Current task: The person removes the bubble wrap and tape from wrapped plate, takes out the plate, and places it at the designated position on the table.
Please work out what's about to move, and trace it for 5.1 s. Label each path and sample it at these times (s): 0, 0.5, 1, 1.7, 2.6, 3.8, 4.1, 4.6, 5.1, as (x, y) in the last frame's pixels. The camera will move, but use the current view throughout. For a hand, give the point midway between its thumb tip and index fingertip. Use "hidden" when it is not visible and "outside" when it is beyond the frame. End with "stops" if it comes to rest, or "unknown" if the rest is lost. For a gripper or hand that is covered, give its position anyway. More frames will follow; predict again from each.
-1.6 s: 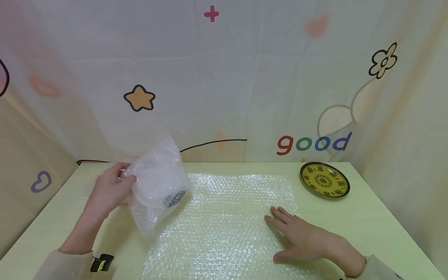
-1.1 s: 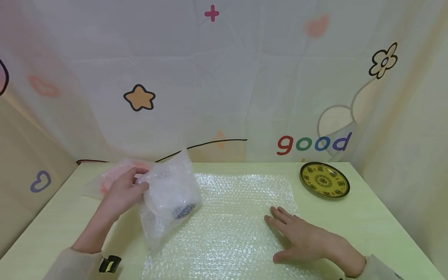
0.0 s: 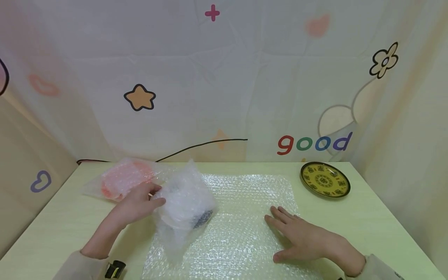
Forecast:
white plate in bubble wrap: (185, 207) (201, 210) (209, 213) (221, 216) (231, 218) stops
left hand: (171, 191) (185, 198) (192, 204) (202, 207) (213, 209) (225, 209) (227, 211) (228, 214) (229, 214)

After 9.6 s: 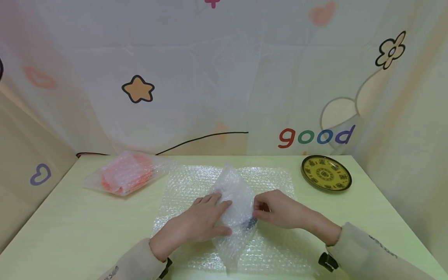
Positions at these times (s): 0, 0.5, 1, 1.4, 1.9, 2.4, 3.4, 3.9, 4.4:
right hand: (255, 210) (253, 210) (252, 209) (250, 206) (249, 204) (249, 206) (257, 211) stops

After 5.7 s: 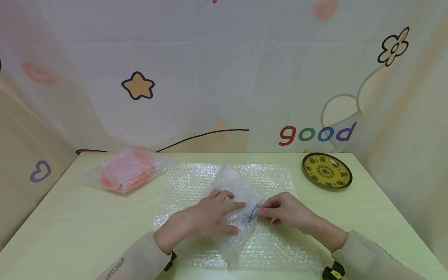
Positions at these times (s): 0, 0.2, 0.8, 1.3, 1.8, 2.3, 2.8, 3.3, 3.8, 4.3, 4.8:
left hand: (243, 212) (243, 210) (243, 209) (244, 210) (244, 212) (244, 212) (245, 215) (246, 216) (246, 219) (246, 220) (246, 222)

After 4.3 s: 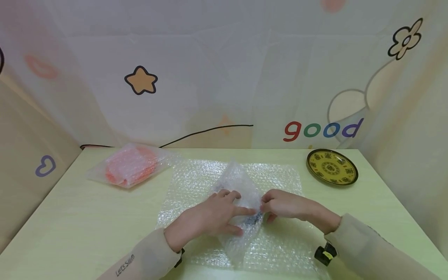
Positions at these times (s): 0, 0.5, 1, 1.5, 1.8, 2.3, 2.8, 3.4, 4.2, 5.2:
left hand: (250, 217) (250, 219) (251, 220) (250, 218) (250, 217) (249, 216) (249, 215) (247, 204) (241, 189) (227, 175)
right hand: (259, 205) (260, 203) (261, 205) (263, 204) (268, 207) (266, 201) (273, 190) (269, 192) (258, 197) (254, 205)

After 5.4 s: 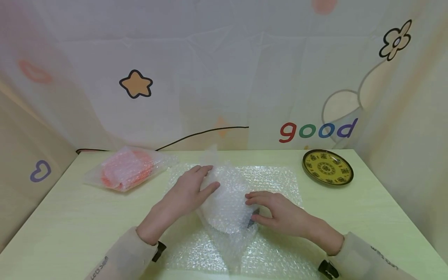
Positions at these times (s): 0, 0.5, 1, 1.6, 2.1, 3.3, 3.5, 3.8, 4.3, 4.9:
left hand: (219, 173) (210, 168) (206, 158) (236, 187) (231, 191) (222, 191) (221, 192) (219, 194) (211, 198) (204, 209)

